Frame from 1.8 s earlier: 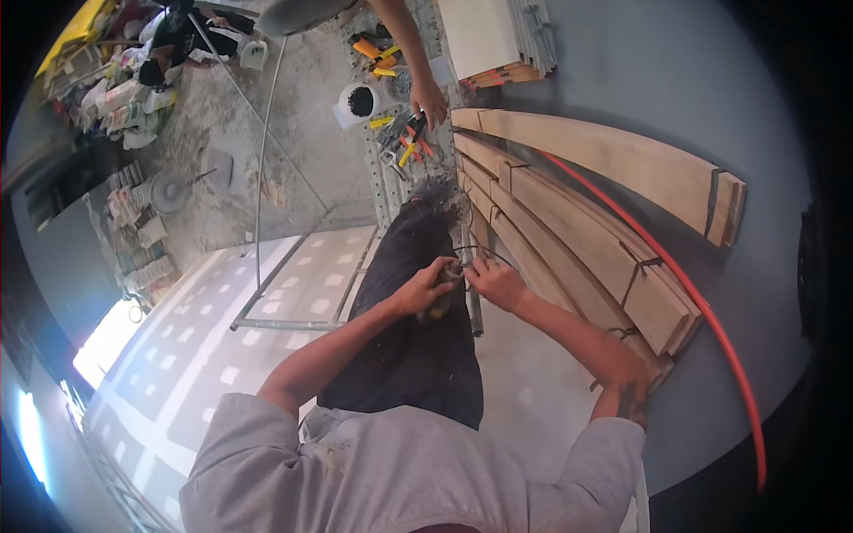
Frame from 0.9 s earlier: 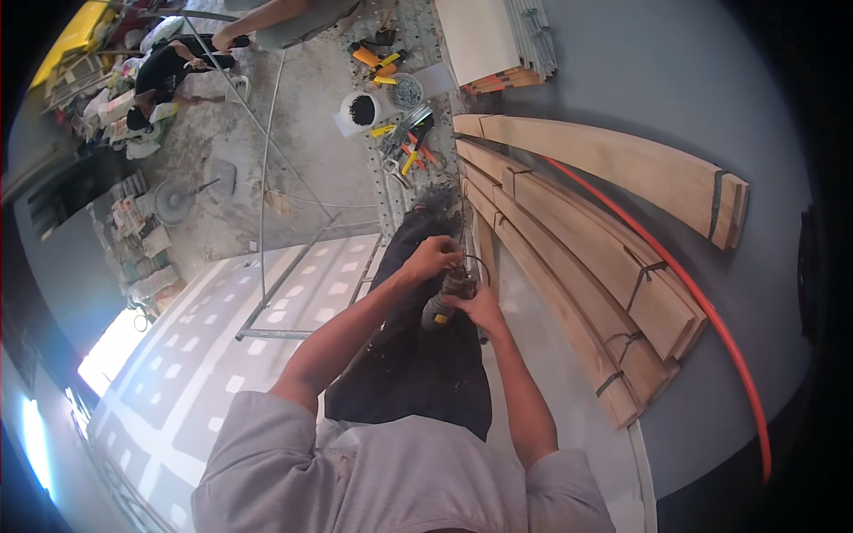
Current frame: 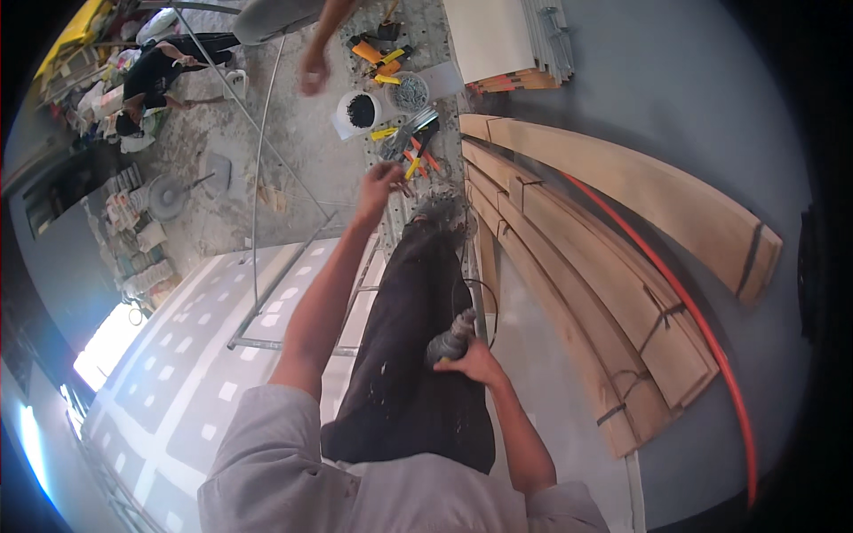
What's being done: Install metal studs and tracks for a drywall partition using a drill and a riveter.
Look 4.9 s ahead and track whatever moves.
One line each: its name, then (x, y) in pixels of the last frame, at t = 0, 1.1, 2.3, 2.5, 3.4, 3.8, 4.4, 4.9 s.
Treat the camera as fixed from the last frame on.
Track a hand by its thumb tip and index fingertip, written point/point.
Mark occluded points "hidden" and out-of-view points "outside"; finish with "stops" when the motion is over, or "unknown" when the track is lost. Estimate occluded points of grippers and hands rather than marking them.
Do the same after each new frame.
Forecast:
grey corded electric drill: (450, 342) (467, 355) (475, 346) (476, 347) (458, 343) (443, 341) stops
thin metal drill bit: hidden hidden hidden hidden (421, 106) (440, 171) (468, 295) (469, 296)
left hand: (398, 167)/(401, 166) (350, 123)/(361, 113) (396, 100)/(394, 87) (393, 95)/(390, 83) (424, 109)/(420, 98) (461, 204)/(464, 190) (459, 304)/(453, 285) (457, 318)/(455, 300)
right hand: (436, 368)/(449, 338) (453, 384)/(462, 348) (461, 375)/(470, 338) (458, 374)/(466, 337) (448, 374)/(455, 333) (484, 302)/(485, 285) (480, 272)/(478, 282) (472, 278)/(470, 285)

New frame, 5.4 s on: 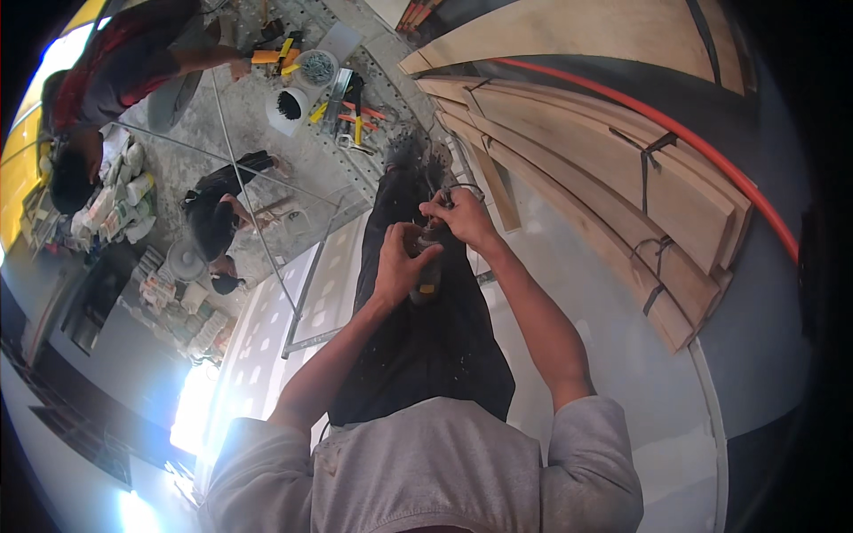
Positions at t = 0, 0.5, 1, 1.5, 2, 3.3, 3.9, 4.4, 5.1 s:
grey corded electric drill: (425, 273) (428, 272) (431, 271) (432, 268) (433, 266) (443, 257) (442, 248) (439, 248) (442, 254)
left hand: (435, 248)/(417, 230) (431, 244)/(433, 233) (437, 254)/(432, 242) (432, 247)/(438, 242) (433, 247)/(440, 244) (455, 238)/(448, 243) (451, 234)/(447, 242) (447, 234)/(446, 245) (448, 235)/(444, 238)
right hand: (421, 207)/(432, 215) (427, 211)/(436, 216) (428, 211)/(438, 218) (429, 212)/(439, 218) (437, 211)/(451, 204) (470, 247)/(468, 234) (467, 241)/(467, 235) (458, 247)/(459, 236) (453, 239)/(463, 237)

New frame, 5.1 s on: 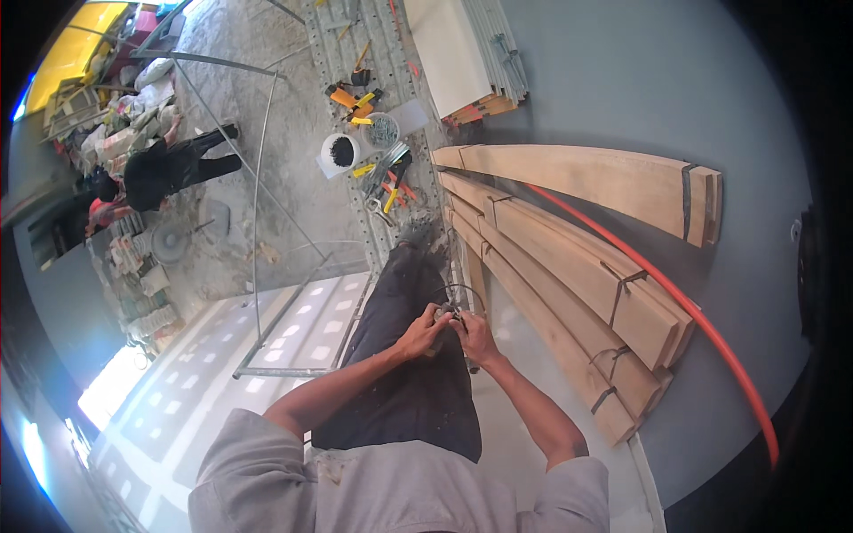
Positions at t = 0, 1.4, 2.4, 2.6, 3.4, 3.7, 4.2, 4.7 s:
grey corded electric drill: (439, 328) (435, 330) (436, 328) (433, 328) (445, 311) (478, 356) (541, 450) outside
left hand: (448, 314)/(440, 316) (440, 315)/(441, 318) (448, 318)/(444, 327) (445, 310)/(444, 322) (465, 303)/(458, 305) (496, 269)/(501, 300) (606, 365)/(591, 377) unknown
right hand: (452, 318)/(457, 319) (453, 316)/(459, 311) (442, 331)/(461, 327) (442, 332)/(462, 322) (469, 269)/(473, 272) (470, 350)/(495, 306) (500, 483)/(557, 479) outside

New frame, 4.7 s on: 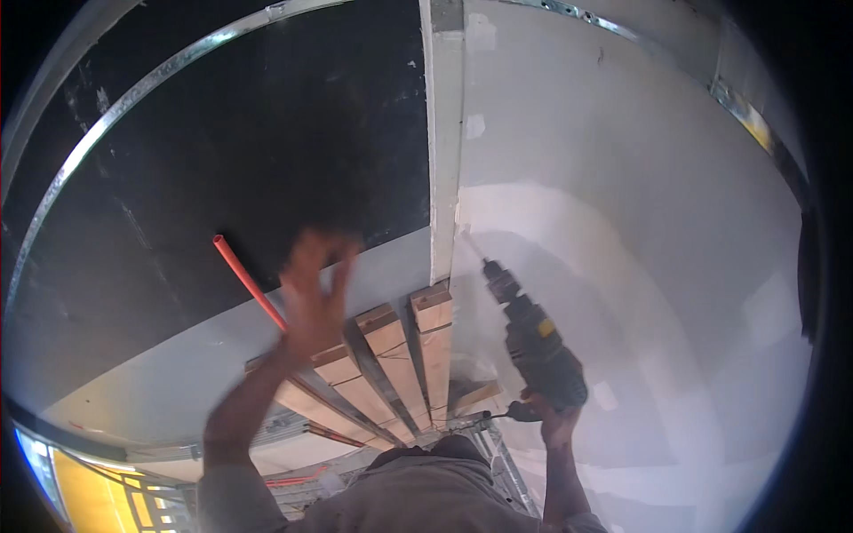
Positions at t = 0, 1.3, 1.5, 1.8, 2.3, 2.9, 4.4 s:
grey corded electric drill: (540, 349) (574, 316) (509, 332) (483, 325) (479, 318) (610, 205) (628, 70)
thin metal drill bit: (473, 247) (486, 189) (427, 255) (408, 262) (406, 261) (503, 61) outside
left hand: (350, 249)/(359, 243) outside outside outside outside (385, 7)/outside (388, 1)/outside
right hand: (529, 400)/(555, 361) (585, 380)/(591, 344) (530, 373)/(532, 334) (496, 354)/(494, 324) (488, 342)/(485, 314) (610, 276)/(626, 245) (629, 108)/(650, 107)

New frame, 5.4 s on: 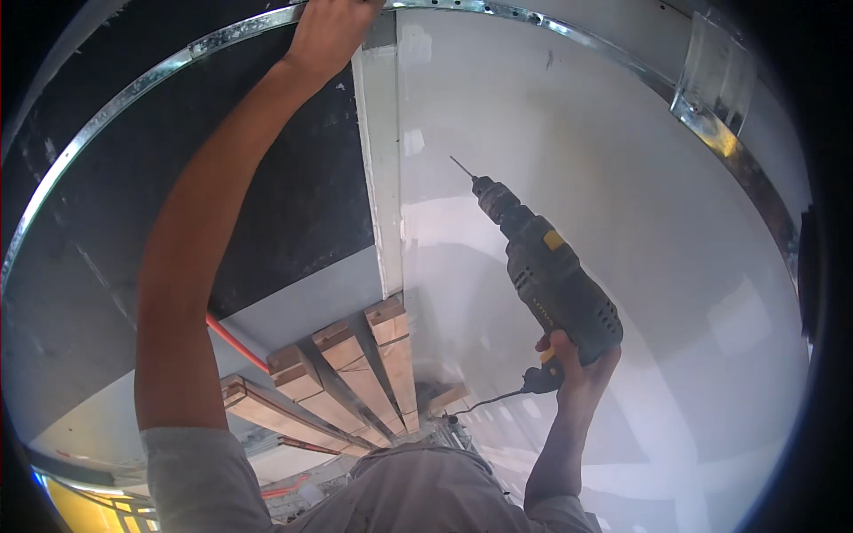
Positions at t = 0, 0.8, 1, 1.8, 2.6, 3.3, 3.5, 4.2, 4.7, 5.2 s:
grey corded electric drill: (556, 280) (537, 306) (536, 307) (570, 116) (487, 31) (483, 25) (470, 24) (561, 143) (496, 315) (521, 300)
thin metal drill bit: (461, 167) (441, 204) (435, 201) hidden (312, 10) (308, 14) (304, 14) outside (441, 139) (423, 133)
left hand: (365, 14)/(368, 8) (366, 1)/outside outside (308, 27)/(313, 19) (308, 28)/(314, 14) (308, 26)/(313, 14) (309, 26)/(313, 14) (311, 47)/(301, 22) (495, 283)/(503, 261) (453, 274)/(483, 248)
right hand: (556, 330)/(572, 302) (537, 351)/(554, 316) (532, 351)/(555, 313) (571, 170)/(601, 148) (482, 69)/(522, 55) (478, 72)/(524, 19) (475, 77)/(498, 9) (539, 215)/(602, 169) (483, 338)/(536, 327) (500, 347)/(570, 303)

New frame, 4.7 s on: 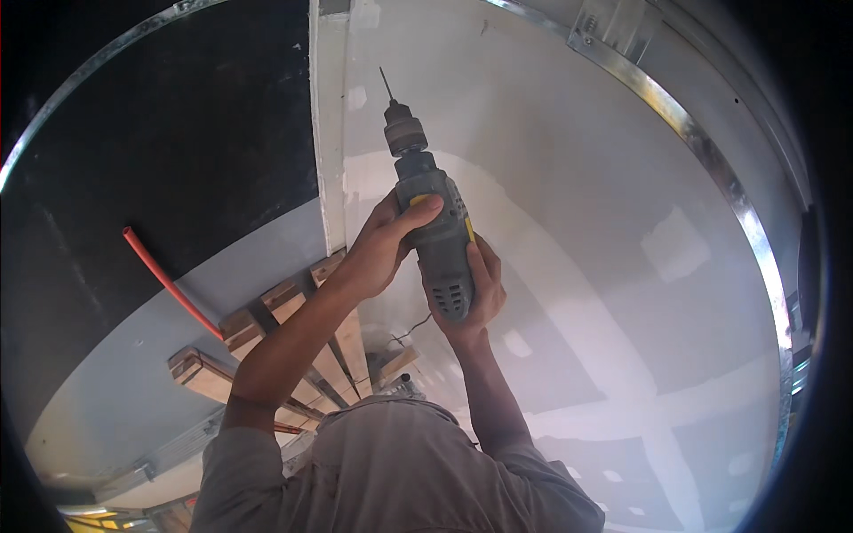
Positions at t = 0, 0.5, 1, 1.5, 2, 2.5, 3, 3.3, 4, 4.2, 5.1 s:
grey corded electric drill: (437, 233) (459, 217) outside outside outside outside outside stops
thin metal drill bit: (386, 84) (372, 78) outside outside outside outside outside outside outside stops
left hand: (433, 196)/(441, 187) (397, 188)/(422, 178) outside outside outside outside (250, 133)/(223, 112) (185, 210)/(150, 202) (210, 208)/(156, 201) (211, 206)/(157, 201) unknown
right hand: (426, 264)/(474, 241) (443, 262)/(503, 217) (449, 38)/outside (418, 29)/outside (420, 24)/outside (423, 30)/outside (422, 24)/outside stops

